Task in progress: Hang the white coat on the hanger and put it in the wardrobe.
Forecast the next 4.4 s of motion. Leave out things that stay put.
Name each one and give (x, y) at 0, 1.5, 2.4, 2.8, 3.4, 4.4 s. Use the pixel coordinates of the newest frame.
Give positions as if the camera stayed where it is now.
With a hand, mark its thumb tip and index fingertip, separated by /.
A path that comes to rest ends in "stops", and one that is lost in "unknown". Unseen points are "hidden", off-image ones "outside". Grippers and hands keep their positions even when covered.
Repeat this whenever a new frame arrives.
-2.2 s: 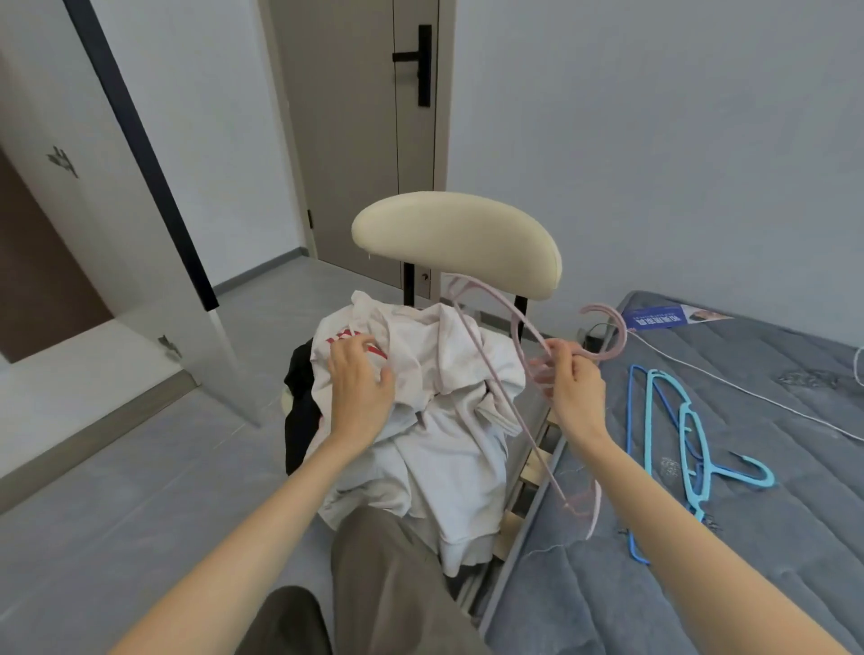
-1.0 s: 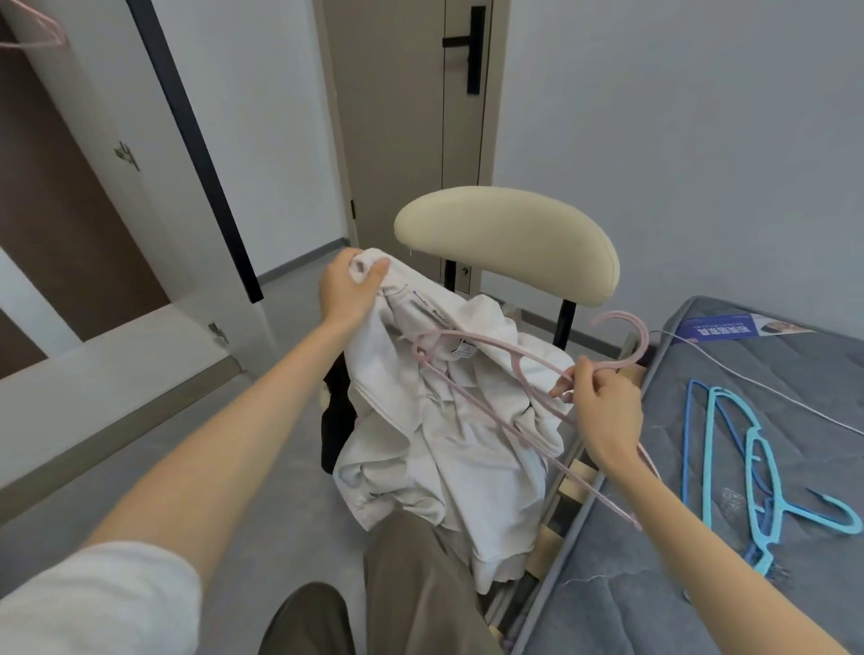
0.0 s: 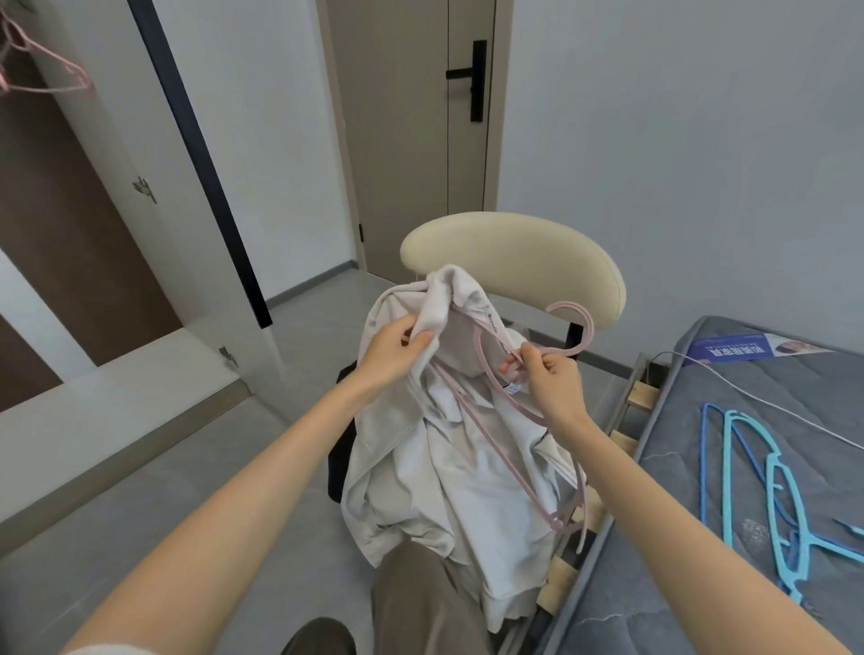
white zip-up coat with red stripes: (452, 439) (430, 421) (442, 445) (445, 440) (450, 457) (450, 452)
pink plastic hanger: (510, 389) (518, 398) (475, 392) (478, 385) (481, 405) (462, 394)
left hand: (432, 330)/(437, 338) (352, 286)/(362, 303) (461, 376)/(432, 362) (441, 390)/(437, 384) (450, 405)/(427, 370) (429, 358)/(432, 364)
right hand: (525, 346)/(507, 380) (545, 339)/(527, 369) (499, 344)/(483, 365) (501, 342)/(495, 364) (549, 422)/(545, 420) (485, 401)/(482, 397)

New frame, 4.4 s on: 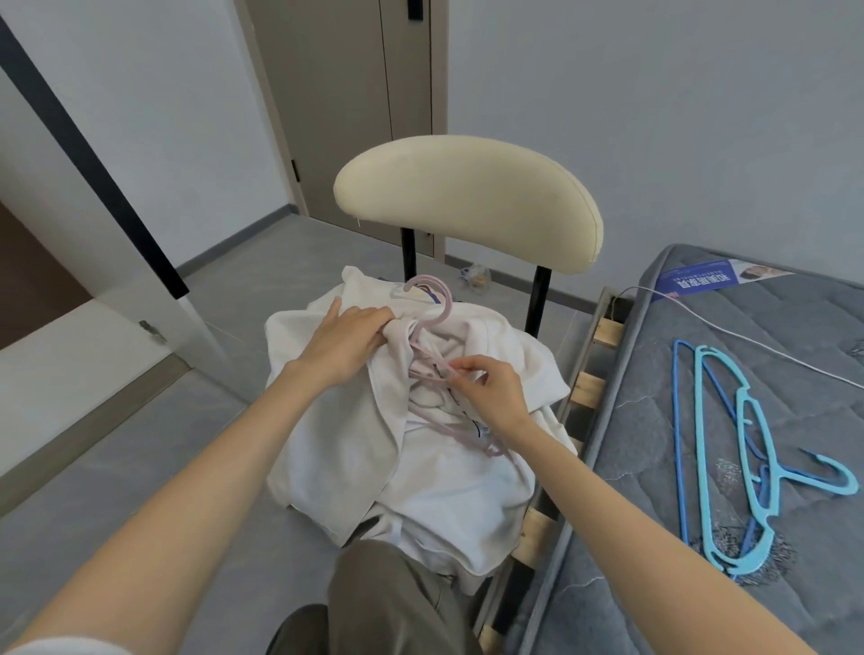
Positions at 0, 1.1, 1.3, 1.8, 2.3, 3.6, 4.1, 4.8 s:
white zip-up coat with red stripes: (412, 439) (375, 444) (382, 443) (397, 437) (392, 454) (390, 446) (395, 446) (401, 422)
pink plastic hanger: (421, 367) (343, 305) (343, 305) (352, 291) (379, 280) (294, 263) (321, 296) (290, 196)
left hand: (378, 327)/(382, 335) (268, 288)/(290, 283) (273, 287)/(293, 281) (271, 283)/(295, 264) (292, 254)/(323, 240) (192, 260)/(217, 223) (224, 282)/(255, 252) (193, 209)/(213, 180)
right hand: (449, 373)/(445, 368) (526, 377)/(530, 365) (554, 351)/(549, 360) (602, 153)/(588, 162) (652, 36)/(638, 48) (668, 165)/(662, 175) (727, 54)/(680, 66) (568, 167)/(595, 184)

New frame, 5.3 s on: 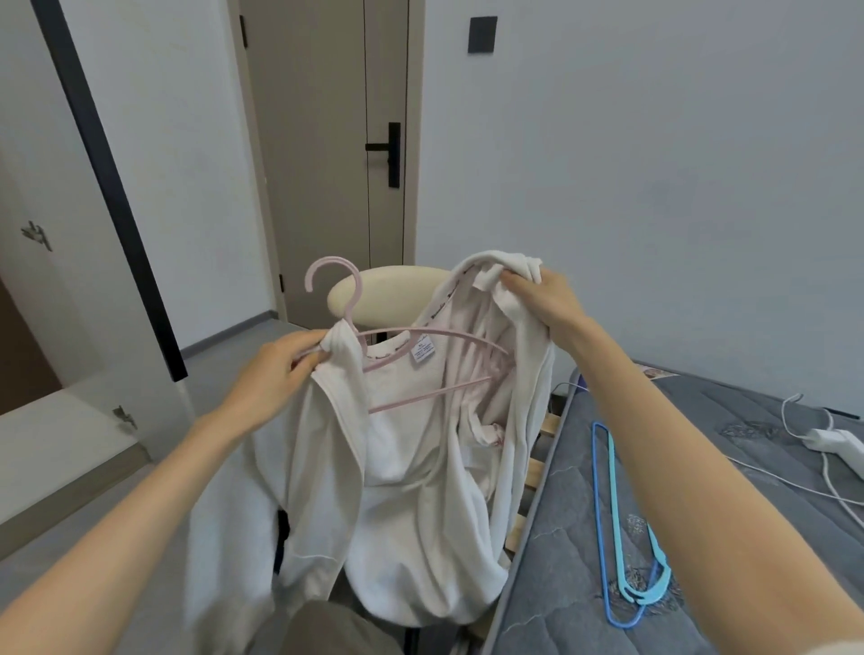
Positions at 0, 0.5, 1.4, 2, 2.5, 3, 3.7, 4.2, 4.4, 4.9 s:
white zip-up coat with red stripes: (391, 452) (404, 461) (390, 434) (533, 307) (863, 337) (729, 515) (688, 527) (678, 533) stops
pink plastic hanger: (367, 362) (392, 359) (378, 284) (578, 46) outside (770, 366) (731, 414) (735, 404) (718, 408) (707, 410)
left hand: (323, 352)/(345, 336) (343, 352)/(362, 338) (323, 276)/(345, 253) (494, 3)/outside outside (698, 322)/(729, 309) (673, 379)/(681, 380) (619, 353)/(619, 358) (637, 364)/(640, 372) (651, 379)/(646, 384)
right hand: (505, 273)/(500, 277) (469, 266)/(453, 292) (459, 258)/(466, 263) outside outside outside (847, 411)/(839, 404) outside/(863, 415) (845, 422)/(837, 413) (834, 420)/(828, 408)

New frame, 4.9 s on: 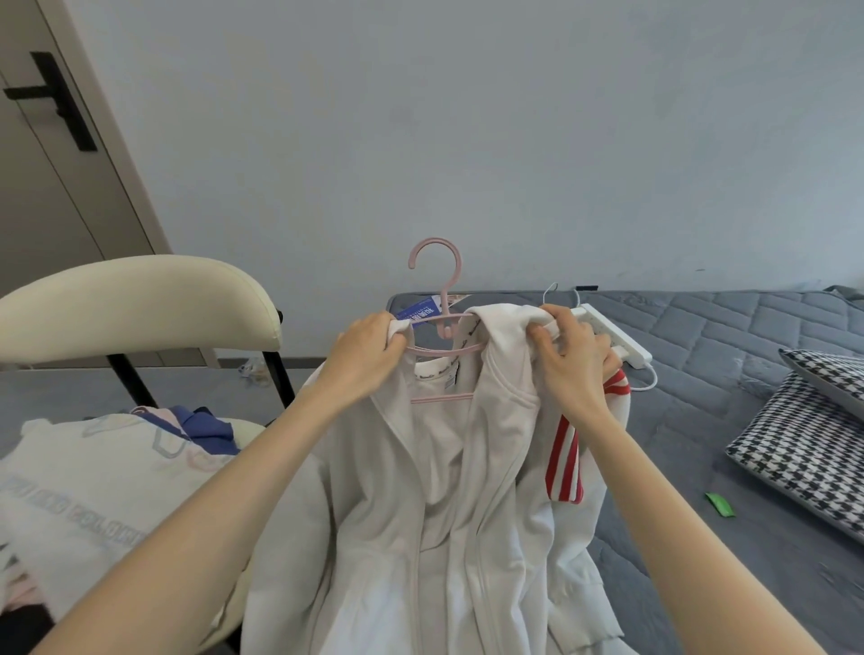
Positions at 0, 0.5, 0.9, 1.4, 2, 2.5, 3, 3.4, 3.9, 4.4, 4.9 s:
white zip-up coat with red stripes: (439, 486) (428, 489) (428, 490) (432, 489) (433, 485) (430, 492) (438, 481) (447, 488) (451, 521) (452, 556) (452, 556)
pink plastic hanger: (445, 346) (426, 344) (429, 352) (432, 343) (428, 338) (436, 342) (435, 347) (436, 363) (434, 389) stops
left hand: (390, 331)/(390, 336) (384, 311)/(388, 311) (400, 323)/(394, 331) (398, 316)/(402, 318) (392, 310)/(395, 310) (402, 312)/(411, 314) (406, 316)/(410, 318) (409, 341)/(413, 340) (412, 389)/(421, 370) (409, 449)/(418, 423) (423, 653)/(416, 623)
right hand: (538, 321)/(535, 310) (516, 319)/(514, 311) (528, 328)/(518, 328) (547, 337)/(528, 299) (588, 367)/(570, 285) (539, 333)/(534, 303) (522, 324)/(519, 318) (500, 344)/(502, 337) (478, 376)/(474, 364) (478, 448)/(466, 435) outside/(460, 616)

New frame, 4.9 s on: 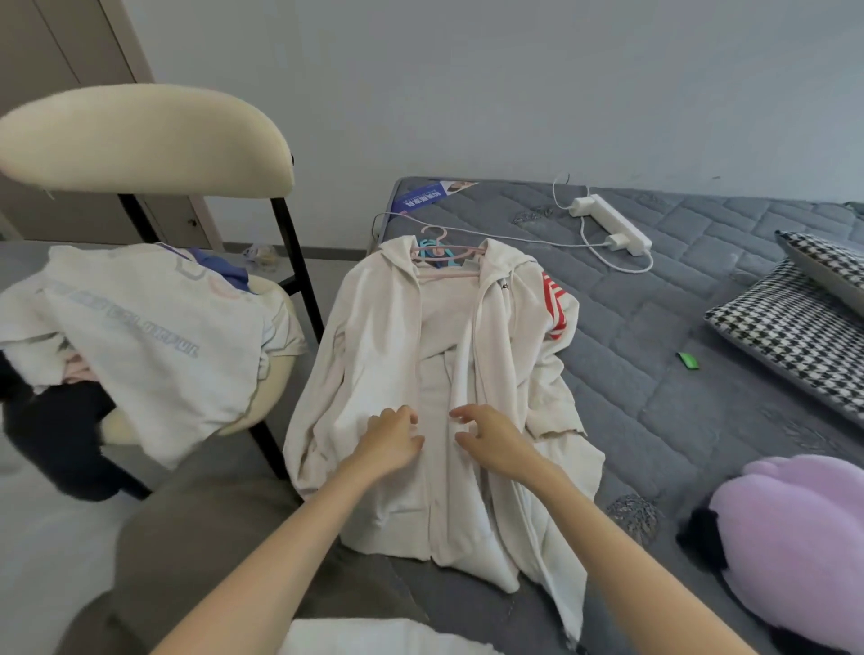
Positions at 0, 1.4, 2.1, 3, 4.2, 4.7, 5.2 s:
white zip-up coat with red stripes: (443, 405) (435, 387) (439, 386) stops
left hand: (419, 431)/(414, 417) (393, 404)/(383, 422) (414, 511)/(404, 486) (411, 507)/(414, 511) (414, 487)/(412, 472) (418, 485)/(409, 471) (422, 489)/(415, 477)
right hand: (459, 430)/(452, 408) (448, 368)/(455, 370) (449, 543)/(436, 521) (458, 502)/(452, 510) (434, 510)/(456, 497) stops

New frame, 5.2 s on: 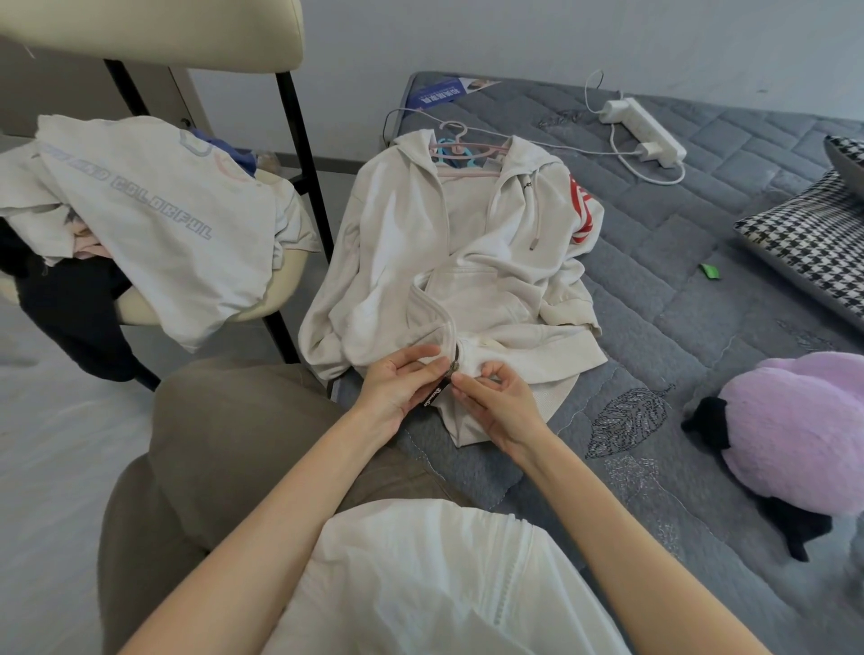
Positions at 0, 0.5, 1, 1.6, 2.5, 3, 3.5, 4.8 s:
left hand: (446, 362)/(439, 351) (450, 373)/(445, 368) (444, 378)/(437, 373) (447, 385)/(439, 376) (422, 363)/(404, 363) (428, 368)/(430, 383) (441, 398)/(436, 407) (464, 316)/(446, 335)
right hand: (454, 377)/(482, 370) (461, 384)/(483, 378) (457, 388)/(484, 373) (443, 401)/(470, 383) (441, 360)/(444, 356) (437, 365)/(446, 366) (481, 308)/(490, 306) (479, 260)/(480, 264)

